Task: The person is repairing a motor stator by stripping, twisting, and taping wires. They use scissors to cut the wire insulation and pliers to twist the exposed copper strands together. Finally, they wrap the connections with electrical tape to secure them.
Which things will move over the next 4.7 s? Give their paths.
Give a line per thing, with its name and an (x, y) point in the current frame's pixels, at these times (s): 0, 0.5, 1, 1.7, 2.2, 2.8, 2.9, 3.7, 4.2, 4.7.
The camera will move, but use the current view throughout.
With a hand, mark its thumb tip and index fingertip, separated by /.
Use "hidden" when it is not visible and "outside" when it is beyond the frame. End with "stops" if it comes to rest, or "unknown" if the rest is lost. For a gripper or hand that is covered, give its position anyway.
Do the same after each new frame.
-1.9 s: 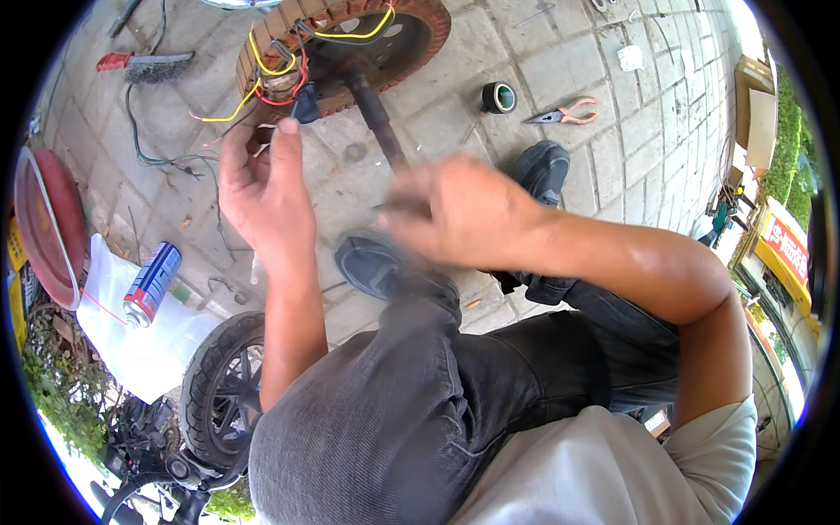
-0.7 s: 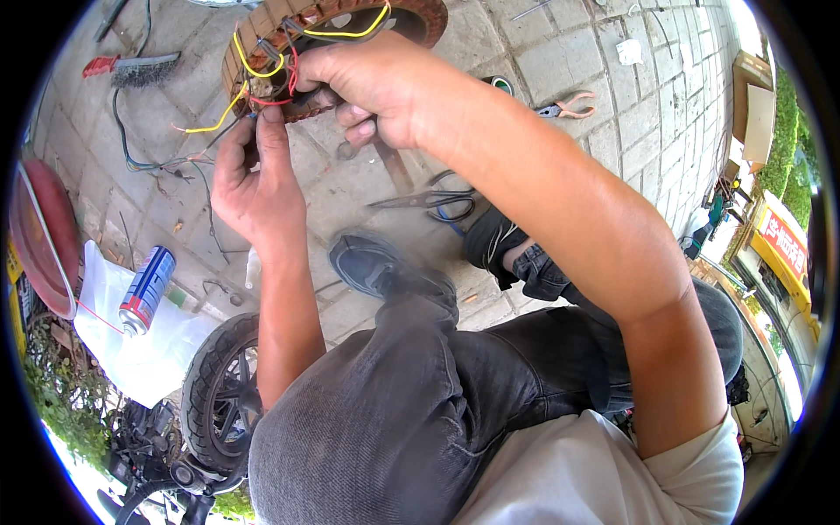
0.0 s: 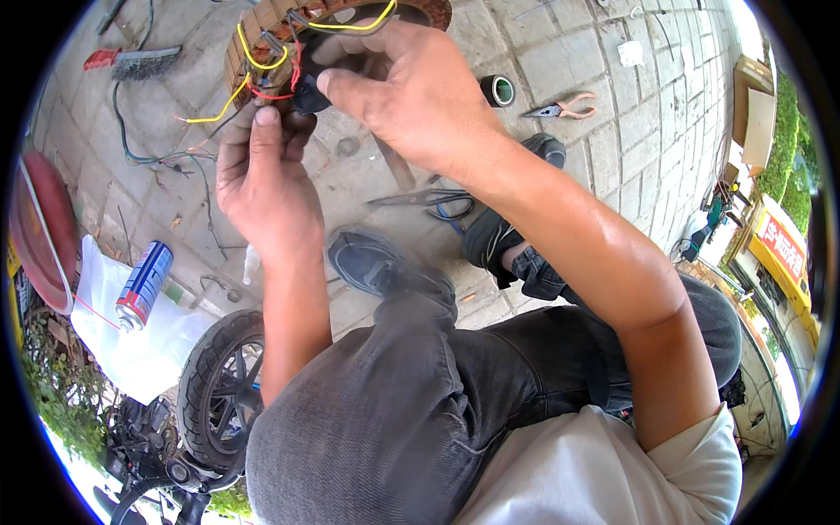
left hand: (265, 115)/(265, 104) (273, 105)/(263, 86) (305, 96)/(291, 87) (311, 97)/(289, 82) (300, 96)/(283, 78) (299, 101)/(276, 86) (297, 103)/(279, 86) (307, 102)/(263, 83) (308, 93)/(256, 81) (320, 96)/(281, 83)
right hand: (339, 80)/(331, 61) (335, 70)/(336, 43) (315, 67)/(315, 55) (364, 79)/(375, 72) (341, 78)/(337, 55) (339, 95)/(336, 77) (335, 90)/(331, 85) (321, 76)/(318, 66) (321, 83)/(324, 58) (330, 77)/(337, 78)

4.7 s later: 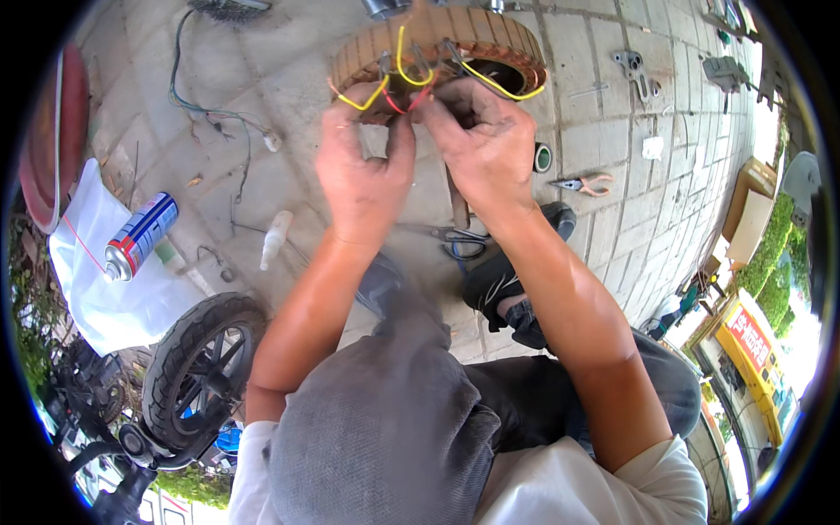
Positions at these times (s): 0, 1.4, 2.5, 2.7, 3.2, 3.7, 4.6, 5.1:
left hand: (404, 116)/(380, 91) (398, 121)/(385, 93) (401, 112)/(384, 84) (387, 115)/(357, 102) (401, 120)/(385, 100) (389, 112)/(390, 92) (393, 111)/(381, 89) (390, 115)/(377, 95)
right hand: (423, 103)/(426, 107) (427, 100)/(443, 94) (425, 118)/(419, 96) (426, 118)/(420, 98) (448, 128)/(421, 103) (445, 118)/(417, 90) (424, 121)/(424, 101) (419, 132)/(420, 116)

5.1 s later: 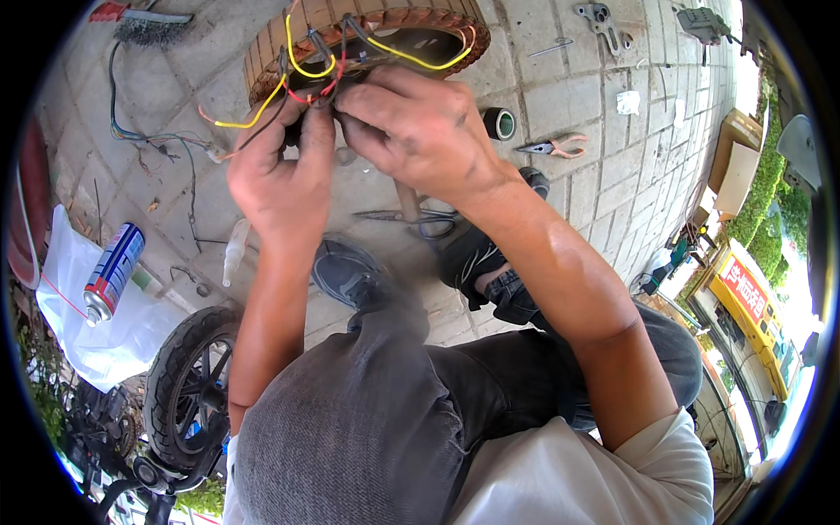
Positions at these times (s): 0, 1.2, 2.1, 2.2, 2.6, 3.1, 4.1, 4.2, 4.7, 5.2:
left hand: (318, 108)/(301, 89) (320, 101)/(309, 84) (325, 97)/(316, 77) (327, 99)/(318, 79) (332, 97)/(323, 74) (325, 102)/(312, 79) (333, 106)/(319, 79) (332, 104)/(319, 79) (325, 106)/(311, 82) (330, 91)/(327, 77)
right hand: (351, 121)/(347, 104) (349, 106)/(342, 81) (378, 111)/(344, 81) (375, 107)/(347, 75) (359, 99)/(345, 71) (356, 106)/(346, 83) (377, 111)/(352, 98) (377, 109)/(351, 95) (368, 121)/(337, 95) (398, 89)/(391, 61)

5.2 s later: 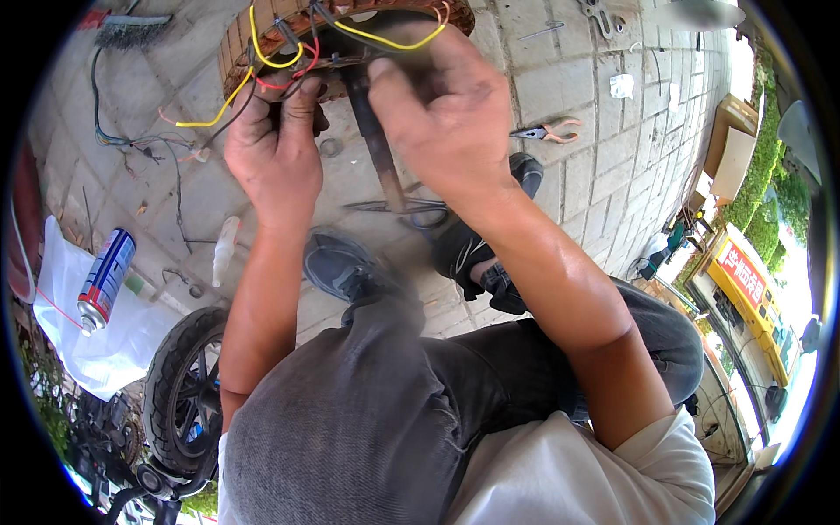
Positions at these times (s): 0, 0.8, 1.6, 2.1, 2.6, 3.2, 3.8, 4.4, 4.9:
orange-handled needle-nose pliers: (545, 131) (545, 131) (541, 131) (476, 125) (422, 104) (418, 103) (416, 126) (396, 139) (421, 92)
left hand: (311, 81)/(306, 67) (325, 90)/(325, 94) (328, 104)/(318, 94) (324, 104)/(317, 91) (323, 104)/(315, 90) (325, 105)/(315, 95) (328, 103)/(324, 96) (317, 98)/(330, 95) (315, 106)/(311, 86)
right hand: (380, 74)/(371, 45) (360, 86)/(361, 100) (552, 144)/(553, 129) (509, 158)/(497, 129) (482, 138)/(459, 112) (459, 143)/(460, 114) (440, 167)/(446, 157) (398, 178)/(420, 208) (440, 141)/(464, 130)

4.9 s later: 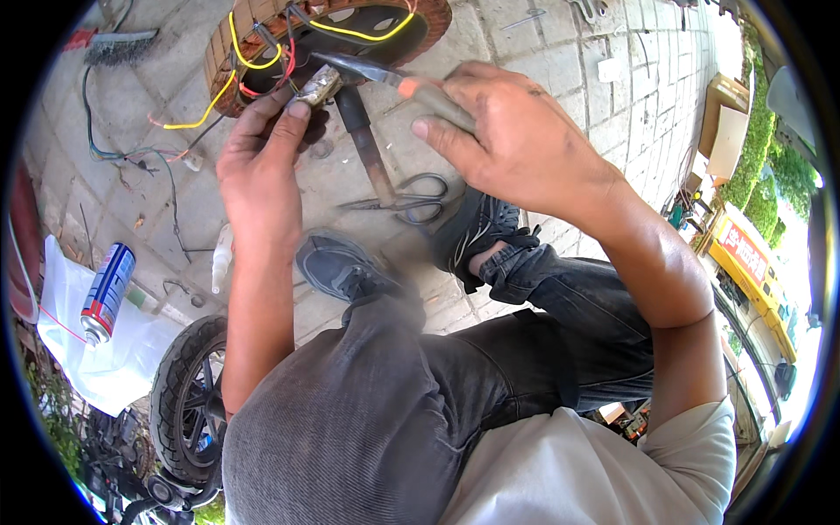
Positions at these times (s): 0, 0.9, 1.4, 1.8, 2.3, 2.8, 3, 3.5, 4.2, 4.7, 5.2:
orange-handled needle-nose pliers: (403, 85) (414, 89) (412, 81) (415, 98) (406, 100) (399, 76) (399, 73) (405, 99) (361, 91) (369, 79) (447, 146)
left hand: (301, 107)/(296, 88) (291, 112)/(272, 102) (319, 90)/(303, 65) (301, 92)/(295, 63) (306, 78)/(299, 65) (300, 71)/(296, 59) (302, 72)/(302, 65) (297, 77)/(295, 63) (293, 79)/(286, 67) (289, 76)/(281, 66) (298, 74)/(290, 61)
right hand: (425, 132)/(450, 120) (447, 121)/(440, 92) (455, 115)/(433, 85) (448, 139)/(432, 103) (433, 135)/(434, 115) (439, 112)/(421, 83) (443, 106)/(420, 78) (421, 133)/(437, 140) (379, 134)/(372, 95) (392, 125)/(385, 85) (437, 217)/(428, 204)

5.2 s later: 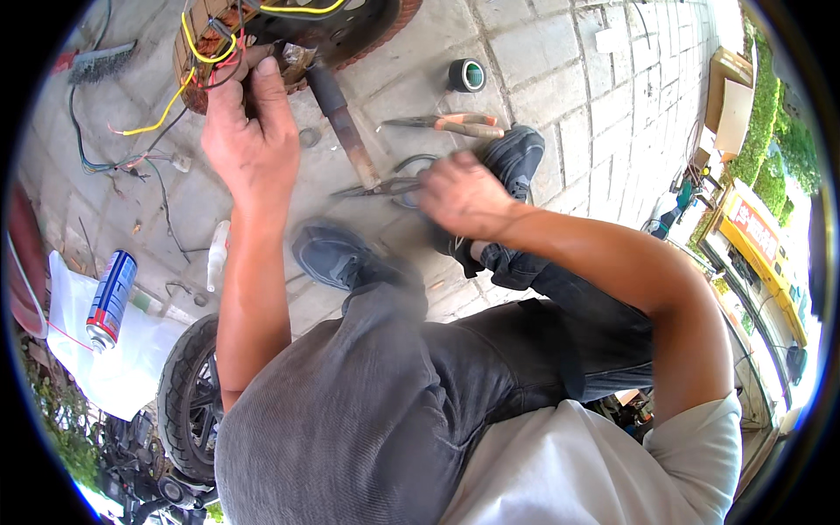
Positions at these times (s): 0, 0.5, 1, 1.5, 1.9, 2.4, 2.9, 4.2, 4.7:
black metal scissors: (388, 186) (411, 205) (389, 94) (368, 87) (364, 90) (358, 89) (369, 85) (376, 71) (374, 70)
left hand: (273, 63)/(264, 51) (281, 62)/(270, 48) (278, 57)/(274, 47) (274, 58)/(272, 51) (276, 54)/(274, 49) (274, 45)/(280, 39) (274, 38)/(285, 46) (285, 36)/(289, 44) (279, 28)/(283, 42)
right hand: (436, 199)/(427, 187) (449, 218)/(430, 196) (401, 135)/(420, 93) (388, 122)/(401, 85) (377, 124)/(390, 91) (377, 124)/(387, 90) (382, 121)/(389, 87) (397, 101)/(397, 65) (392, 100)/(398, 66)

